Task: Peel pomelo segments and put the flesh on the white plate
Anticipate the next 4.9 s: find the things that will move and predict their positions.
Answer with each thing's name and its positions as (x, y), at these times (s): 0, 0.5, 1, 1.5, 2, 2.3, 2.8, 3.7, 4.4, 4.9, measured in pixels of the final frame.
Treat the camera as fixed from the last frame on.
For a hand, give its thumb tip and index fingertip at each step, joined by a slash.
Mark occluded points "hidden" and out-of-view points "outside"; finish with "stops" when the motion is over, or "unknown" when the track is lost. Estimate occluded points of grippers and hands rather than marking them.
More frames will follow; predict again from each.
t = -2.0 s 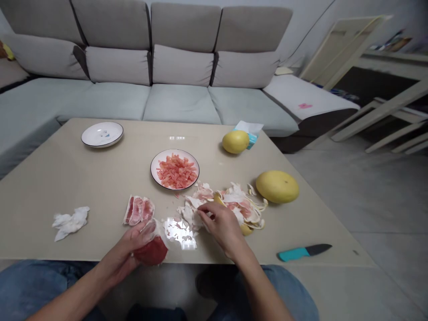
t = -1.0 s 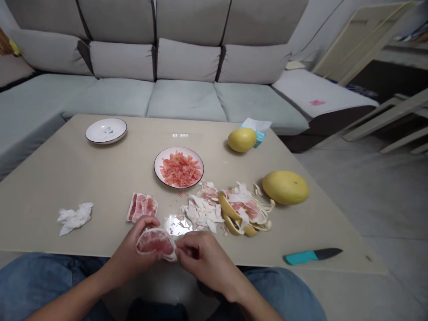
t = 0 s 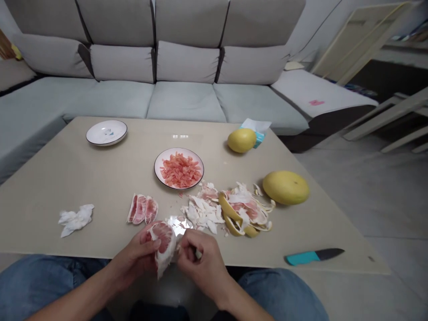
peeled pomelo chunk with red flesh: (161, 245) (153, 234) (157, 238) (159, 243) (155, 239) (155, 238) (159, 247) (158, 248) (160, 255) (159, 257)
left hand: (164, 240)/(168, 228) (160, 237)/(152, 213) (163, 243)/(155, 218) (161, 246)/(158, 219) (157, 239)/(153, 213) (158, 241)/(153, 215) (162, 255)/(161, 224) (155, 253)/(160, 222) (158, 256)/(168, 233) (156, 262)/(168, 237)
right hand: (183, 252)/(187, 259) (204, 217)/(202, 223) (174, 249)/(177, 259) (174, 256)/(179, 267) (194, 223)/(195, 234) (188, 225)/(189, 238) (172, 254)/(175, 266) (180, 258)/(186, 269) (186, 255)/(188, 266) (191, 243)/(192, 253)

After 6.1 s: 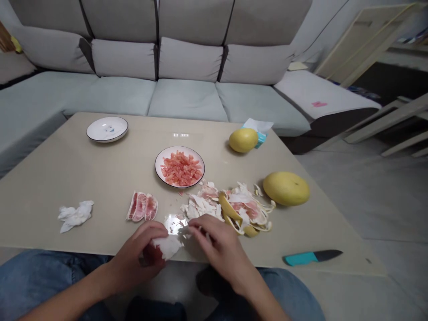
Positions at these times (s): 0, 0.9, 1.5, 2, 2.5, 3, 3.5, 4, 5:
peeled pomelo chunk with red flesh: (163, 249) (164, 256) (162, 255) (161, 256) (159, 253) (159, 254) (157, 250) (150, 235) (156, 234)
left hand: (159, 256)/(168, 237) (162, 264)/(173, 246) (161, 263)/(172, 242) (164, 272)/(174, 243) (161, 264)/(171, 234) (160, 269)/(171, 237) (156, 257)/(163, 223) (150, 227)/(156, 211) (156, 248)/(158, 214)
right hand: (193, 228)/(191, 230) (181, 250)/(179, 261) (183, 254)/(174, 256) (187, 259)/(184, 263) (179, 252)/(172, 247) (186, 244)/(179, 249) (204, 216)/(194, 212) (207, 210)/(201, 209) (202, 214)/(199, 217)

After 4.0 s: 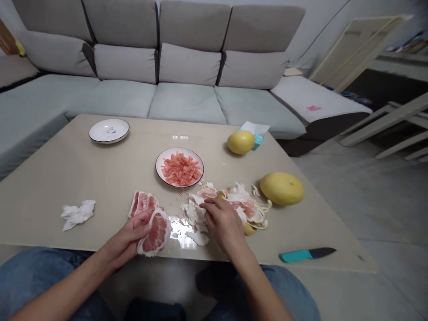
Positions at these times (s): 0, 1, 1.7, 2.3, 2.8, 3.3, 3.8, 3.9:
peeled pomelo chunk with red flesh: (152, 232) (158, 231) (159, 235) (162, 232) (159, 234) (158, 233) (155, 226) (155, 226)
left hand: (152, 224)/(157, 209) (157, 244)/(160, 212) (159, 235)/(163, 216) (164, 236)/(166, 217) (163, 237)/(164, 220) (164, 236)/(164, 222) (160, 228)/(161, 221) (160, 228)/(160, 222)
right hand: (207, 209)/(201, 207) (201, 212)/(199, 215) (183, 227)/(182, 213) (168, 242)/(170, 219) (169, 244)/(167, 221) (172, 238)/(166, 220) (197, 216)/(190, 213) (199, 216)/(192, 213)

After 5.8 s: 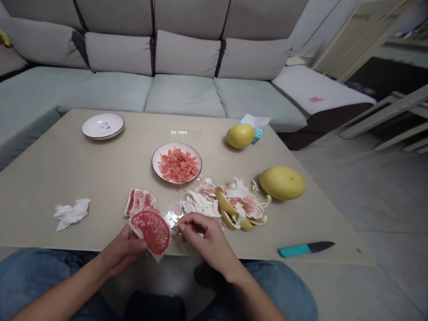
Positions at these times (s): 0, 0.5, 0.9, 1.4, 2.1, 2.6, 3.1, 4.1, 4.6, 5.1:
peeled pomelo chunk with red flesh: (150, 233) (153, 229) (153, 230) (150, 220) (150, 225) (150, 228) (142, 216) (146, 221) (144, 227) (142, 222)
left hand: (149, 244)/(156, 217) (158, 240)/(155, 211) (159, 241)/(156, 212) (158, 225)/(150, 204) (160, 231)/(156, 212) (155, 233)/(160, 225) (147, 219)/(148, 213) (152, 227)/(153, 211) (153, 237)/(153, 211) (148, 227)/(152, 214)
right hand: (182, 226)/(176, 229) (180, 234)/(172, 231) (177, 238)/(174, 242) (172, 230)/(175, 215) (167, 233)/(163, 219) (173, 224)/(165, 227) (187, 174)/(183, 179) (155, 236)/(157, 212) (159, 234)/(151, 228) (167, 214)/(164, 213)

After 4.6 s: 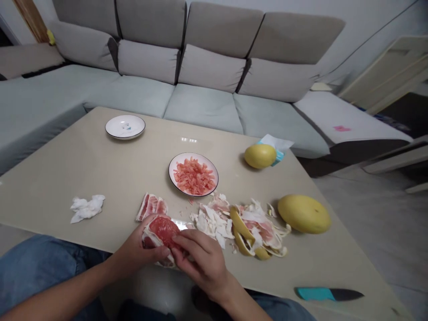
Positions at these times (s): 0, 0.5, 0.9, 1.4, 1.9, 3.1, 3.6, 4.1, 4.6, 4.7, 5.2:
peeled pomelo chunk with red flesh: (161, 237) (159, 231) (160, 228) (161, 230) (163, 236) (166, 242) (164, 238) (162, 235) (161, 233) (161, 232) (160, 228)
left hand: (171, 250)/(169, 220) (168, 239)/(169, 224) (167, 235)/(167, 222) (167, 237)/(167, 228) (169, 248)/(167, 218) (171, 259)/(175, 234) (168, 251)/(169, 221) (164, 244)/(169, 217) (161, 241)/(166, 220) (161, 240)/(168, 220) (163, 238)/(165, 227)
right hand: (177, 248)/(171, 241) (187, 228)/(183, 226) (208, 179)/(206, 177) (209, 185)/(203, 184) (172, 250)/(174, 241) (184, 260)/(181, 258) (177, 252)/(182, 241) (192, 248)/(182, 242) (197, 241)/(186, 238) (197, 240)/(186, 235) (206, 190)/(203, 184)

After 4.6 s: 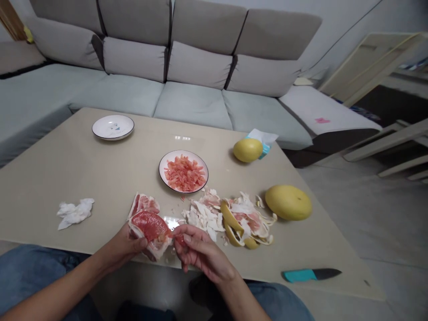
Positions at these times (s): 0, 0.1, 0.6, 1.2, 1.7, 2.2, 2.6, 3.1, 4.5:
peeled pomelo chunk with red flesh: (150, 232) (151, 231) (149, 227) (151, 234) (152, 240) (152, 239) (153, 241) (150, 243) (149, 228)
left hand: (149, 240)/(156, 219) (149, 239)/(157, 218) (152, 236)/(155, 225) (155, 249)/(159, 216) (156, 258)/(160, 219) (157, 258)/(160, 218) (158, 260)/(161, 219) (149, 258)/(156, 215) (151, 237)/(157, 225)
right hand: (185, 237)/(175, 234) (185, 235)/(175, 232) (195, 186)/(192, 180) (168, 245)/(170, 237) (166, 249)/(170, 246) (168, 247)/(172, 236) (164, 245)/(171, 242) (168, 249)/(166, 247) (201, 178)/(195, 168)

